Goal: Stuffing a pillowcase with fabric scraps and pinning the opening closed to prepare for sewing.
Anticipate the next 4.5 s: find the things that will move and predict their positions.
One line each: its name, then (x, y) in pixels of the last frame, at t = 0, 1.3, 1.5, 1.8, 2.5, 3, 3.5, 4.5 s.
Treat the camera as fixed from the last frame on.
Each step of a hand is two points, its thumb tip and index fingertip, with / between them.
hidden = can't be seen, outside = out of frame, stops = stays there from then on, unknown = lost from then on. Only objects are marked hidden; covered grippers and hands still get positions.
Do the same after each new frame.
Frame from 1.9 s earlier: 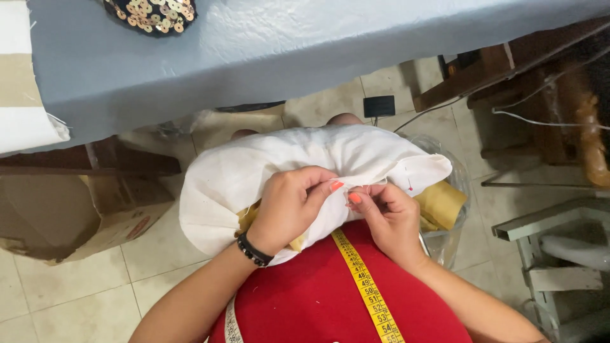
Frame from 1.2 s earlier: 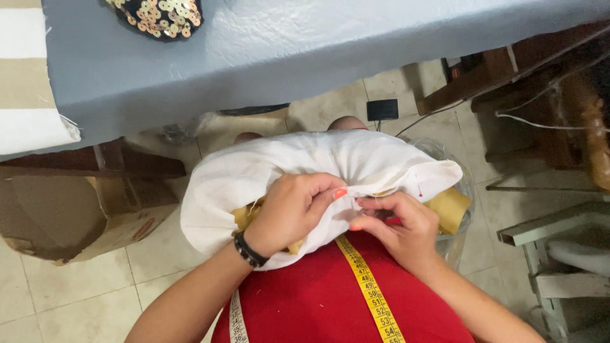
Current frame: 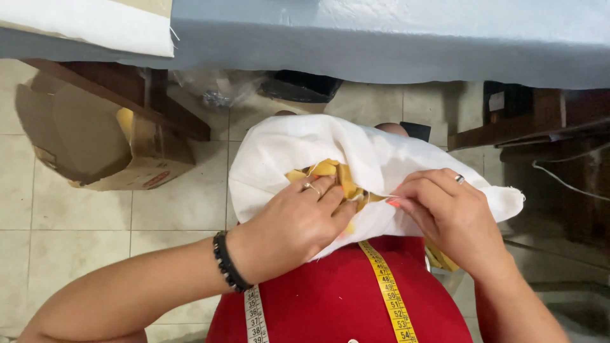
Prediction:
white stuffed pillowcase: (353, 181) (379, 187) (371, 184) (379, 185) (361, 188) (359, 187) (360, 183) (351, 181)
left hand: (336, 217)/(353, 201) (272, 202)/(283, 218) (302, 208)/(322, 195) (278, 176)/(293, 193) (229, 206)/(211, 209) (310, 239)/(328, 229) (348, 244)/(333, 201) (334, 228)/(331, 221)
right hand: (394, 199)/(402, 196) (412, 212)/(412, 209) (411, 211)/(412, 207) (415, 212)/(419, 207) (424, 202)/(427, 198) (414, 203)/(414, 201) (398, 205)/(399, 187) (349, 201)/(330, 194)

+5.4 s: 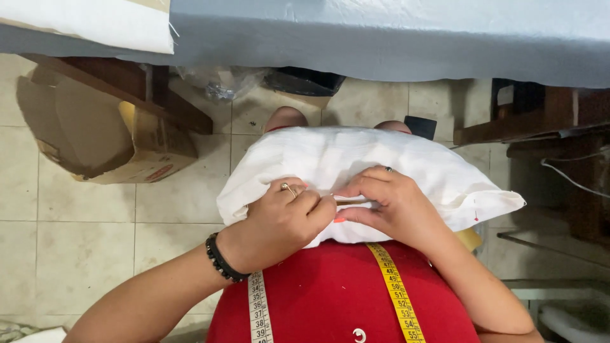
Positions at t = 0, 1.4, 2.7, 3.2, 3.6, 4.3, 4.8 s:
white stuffed pillowcase: (357, 178) (358, 181) (367, 177) (360, 170) (355, 166) (345, 170) (372, 171)
blue-headed sewing pin: hidden hidden hidden hidden outside (339, 16) (352, 142)
left hand: (322, 198)/(323, 207) (327, 199)/(323, 199) (348, 181)/(330, 194) (309, 185)/(319, 189) (314, 180)/(322, 185) (332, 176)/(329, 184) (344, 184)/(344, 192)
right hand: (339, 218)/(342, 199) (370, 209)/(378, 195) (392, 186)/(402, 180) outside outside (360, 18)/(361, 29) (378, 204)/(378, 200)

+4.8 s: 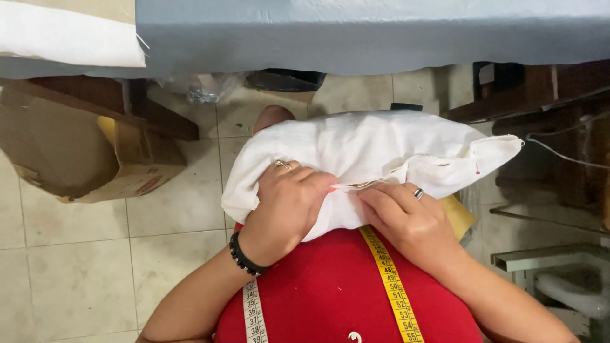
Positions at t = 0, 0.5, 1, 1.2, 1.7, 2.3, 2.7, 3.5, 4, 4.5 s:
white stuffed pillowcase: (357, 167) (357, 160) (358, 160) (355, 160) (357, 161) (357, 162) (356, 164) (349, 133) (353, 159) (358, 163)
blue-headed sewing pin: (333, 141) (346, 193) (345, 188) (344, 189) (342, 189) (346, 184) (346, 184) hidden hidden hidden
left hand: (331, 183)/(332, 191) (330, 177)/(327, 183) (334, 181)/(330, 188) (333, 182)/(332, 186) (329, 176)/(332, 177) (328, 184)/(340, 188) (318, 189)/(336, 183) (251, 189)/(269, 180) (276, 197)/(286, 191) (298, 199)/(309, 180)
right hand: (366, 200)/(366, 195) (356, 210)/(363, 208) (353, 196)/(360, 199) (351, 194)/(357, 198) (348, 196)/(351, 200) (359, 195)/(373, 166) (372, 174)/(375, 175) (319, 152)/(321, 111) (334, 190)/(327, 157) (346, 198)/(341, 182)

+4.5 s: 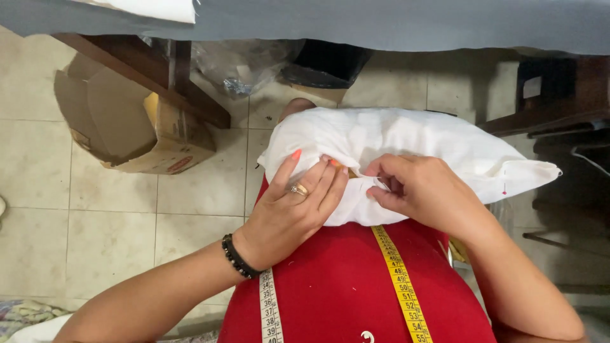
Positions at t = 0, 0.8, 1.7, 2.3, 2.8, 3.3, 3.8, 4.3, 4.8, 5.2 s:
white stuffed pillowcase: (391, 160) (401, 170) (393, 167) (393, 167) (392, 168) (397, 169) (400, 169) (392, 172) (392, 171) (386, 174)
left hand: (327, 188)/(339, 171) (324, 195)/(342, 200) (276, 214)/(273, 225) (263, 223)/(286, 228) (273, 229)/(273, 234) (292, 233)/(295, 226) (302, 226)/(305, 235) (295, 217)/(285, 218) (283, 201)/(281, 213) (277, 235)/(265, 205)
right hand: (374, 196)/(370, 179) (386, 216)/(378, 199) (356, 212)/(349, 192) (324, 194)/(324, 194) (305, 187)/(310, 195) (340, 182)/(332, 169) (337, 201)/(330, 192) (323, 223)/(309, 195) (319, 214)/(317, 201) (323, 209)/(317, 200)

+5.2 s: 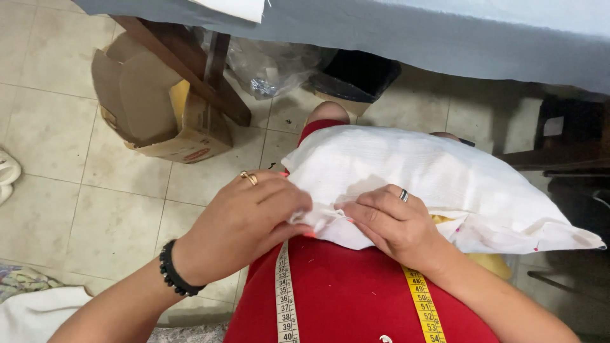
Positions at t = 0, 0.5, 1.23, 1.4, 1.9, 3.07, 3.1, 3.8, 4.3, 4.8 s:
white stuffed pillowcase: (424, 189) (415, 188) (429, 202) (431, 199) (407, 189) (397, 180) (396, 181) (404, 179) (415, 180) (416, 181)
pale-headed sewing pin: hidden hidden hidden hidden outside (327, 236) (327, 230) (321, 204) hidden hidden
left hand: (309, 233)/(302, 203) (333, 227)/(336, 203) (331, 210)/(329, 219) (333, 215)/(339, 216) (327, 203)/(329, 211) (322, 186)/(335, 182) (323, 186)/(334, 183) (320, 192)/(329, 188) (324, 209)/(334, 203) (322, 205)/(332, 197)
right hand: (352, 215)/(348, 205) (352, 221)/(354, 211) (359, 221)/(354, 204) (360, 218)/(359, 208) outside (335, 250)/(341, 254) (335, 245)/(341, 250) (332, 211)/(332, 212) (338, 210)/(355, 188) (335, 209)/(338, 196)

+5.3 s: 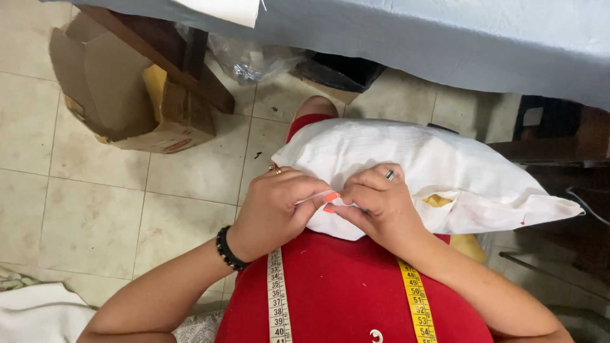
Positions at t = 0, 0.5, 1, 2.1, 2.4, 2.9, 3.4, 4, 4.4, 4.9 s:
white stuffed pillowcase: (412, 176) (416, 180) (423, 176) (414, 179) (411, 174) (424, 169) (433, 150) (451, 158) (457, 152) (464, 152)
pale-headed sewing pin: hidden hidden hidden (351, 191) (351, 191) (351, 191) (351, 191) (395, 221) (443, 218) (418, 188)
left hand: (329, 195)/(333, 196) (332, 190)/(335, 188) (333, 182)/(342, 175) (312, 190)/(309, 167) (300, 183)/(303, 177) (340, 211)/(328, 168) (365, 208)/(355, 188) (377, 230)/(376, 204) (380, 219)/(376, 211) (372, 223)/(391, 227)
right hand: (329, 207)/(341, 204) (331, 215)/(346, 208) (340, 205)/(353, 188) (490, 209)/(495, 181) (529, 194)/(540, 192) (565, 151)/(571, 152) (506, 151)/(528, 143) (395, 229)/(398, 227) (438, 226)/(443, 219) (425, 209)/(413, 196)

